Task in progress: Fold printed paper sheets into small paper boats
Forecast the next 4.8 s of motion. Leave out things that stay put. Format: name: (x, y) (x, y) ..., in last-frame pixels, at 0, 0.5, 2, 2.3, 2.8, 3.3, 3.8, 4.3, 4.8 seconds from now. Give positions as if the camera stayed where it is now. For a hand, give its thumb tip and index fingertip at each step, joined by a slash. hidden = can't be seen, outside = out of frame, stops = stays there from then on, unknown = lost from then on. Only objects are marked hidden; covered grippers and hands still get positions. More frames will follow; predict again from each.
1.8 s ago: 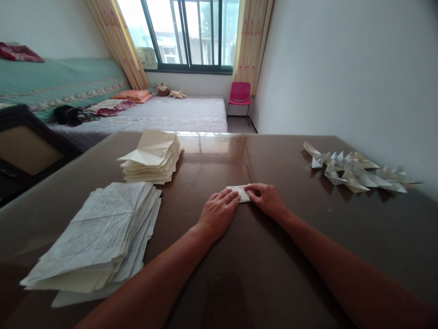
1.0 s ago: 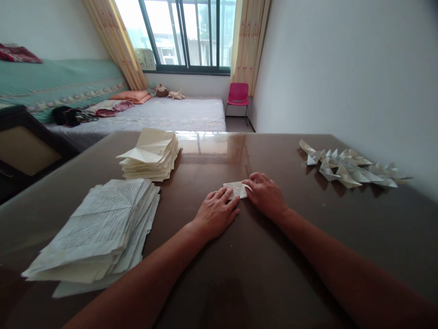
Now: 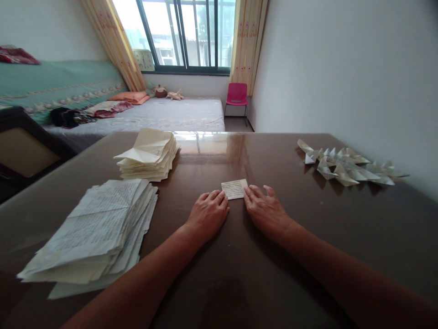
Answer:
left hand: (229, 208)/(230, 200) (228, 206)/(229, 201) (225, 197)/(223, 176) (227, 197)/(225, 176) (236, 204)/(240, 198) (231, 206)/(236, 201) (230, 211)/(238, 209) (230, 211)/(236, 211) (229, 210)/(233, 211)
right hand: (249, 204)/(240, 194) (253, 202)/(249, 198) (243, 198)/(237, 193) (244, 198)/(236, 195) (243, 198)/(238, 192) (247, 203)/(243, 206) (252, 206)/(246, 205) (246, 198)/(249, 202) (244, 195)/(251, 199)

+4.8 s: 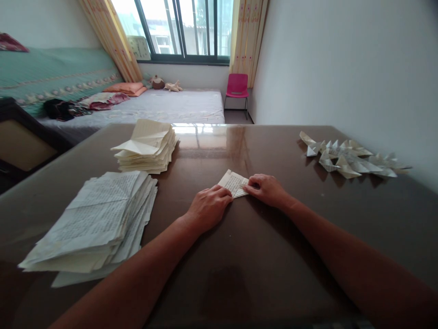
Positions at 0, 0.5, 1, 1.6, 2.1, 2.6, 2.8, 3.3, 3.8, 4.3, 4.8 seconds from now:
left hand: (229, 202)/(233, 203) (231, 203)/(240, 198) (233, 204)/(239, 201) (234, 205)/(239, 203) (233, 204)/(239, 202) (233, 203)/(239, 202) (233, 203)/(239, 202) (231, 205)/(238, 202) (223, 197)/(230, 191) (237, 211)/(238, 211) (233, 196)/(229, 196)
right hand: (244, 187)/(251, 191) (244, 188)/(251, 191) (244, 188)/(251, 190) (245, 186)/(254, 189) (243, 193)/(245, 194) (248, 193)/(244, 193) (246, 199)/(245, 201) (253, 195)/(250, 196) (248, 188)/(245, 186) (245, 193)/(240, 193) (244, 199)/(240, 198)

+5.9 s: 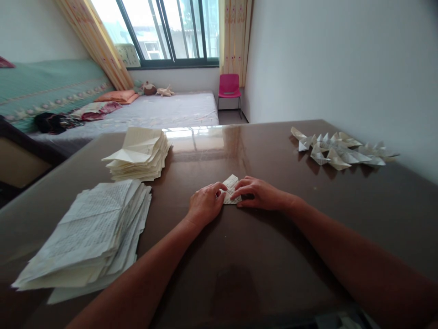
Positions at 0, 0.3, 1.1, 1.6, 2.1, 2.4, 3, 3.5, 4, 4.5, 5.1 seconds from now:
small folded printed paper sheet: (231, 190) (230, 191) (226, 189) (226, 189) (230, 190) (228, 192) (228, 199) (228, 199) stops
left hand: (223, 194)/(225, 191) (224, 194)/(226, 191) (231, 210)/(236, 199) (236, 222)/(234, 199) (229, 195)/(234, 183) (229, 196)/(234, 187) (226, 192)/(225, 190) (223, 192)/(223, 191) (217, 198)/(223, 199) (217, 202)/(224, 201) (216, 202)/(226, 192)
right hand: (239, 207)/(232, 202) (240, 206)/(233, 203) (240, 206)/(236, 205) (240, 205)/(236, 205) (236, 204)/(236, 203) (238, 203)/(237, 202) (237, 193)/(237, 193) (239, 197)/(236, 196) (236, 196)/(235, 197) (236, 191)/(233, 192) (236, 195)/(229, 191)

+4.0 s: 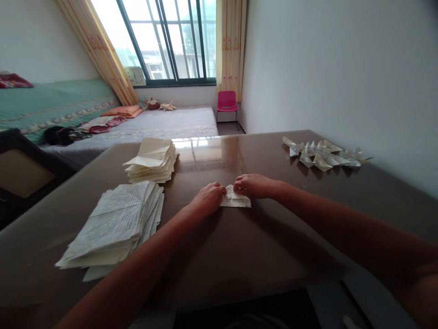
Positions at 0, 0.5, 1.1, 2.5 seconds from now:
left hand: (222, 195)/(227, 197) (223, 198)/(228, 198) (221, 199)/(230, 191) (226, 209)/(229, 206)
right hand: (238, 193)/(237, 194) (238, 189)/(235, 190) (238, 192)/(232, 189) (243, 208)/(237, 202)

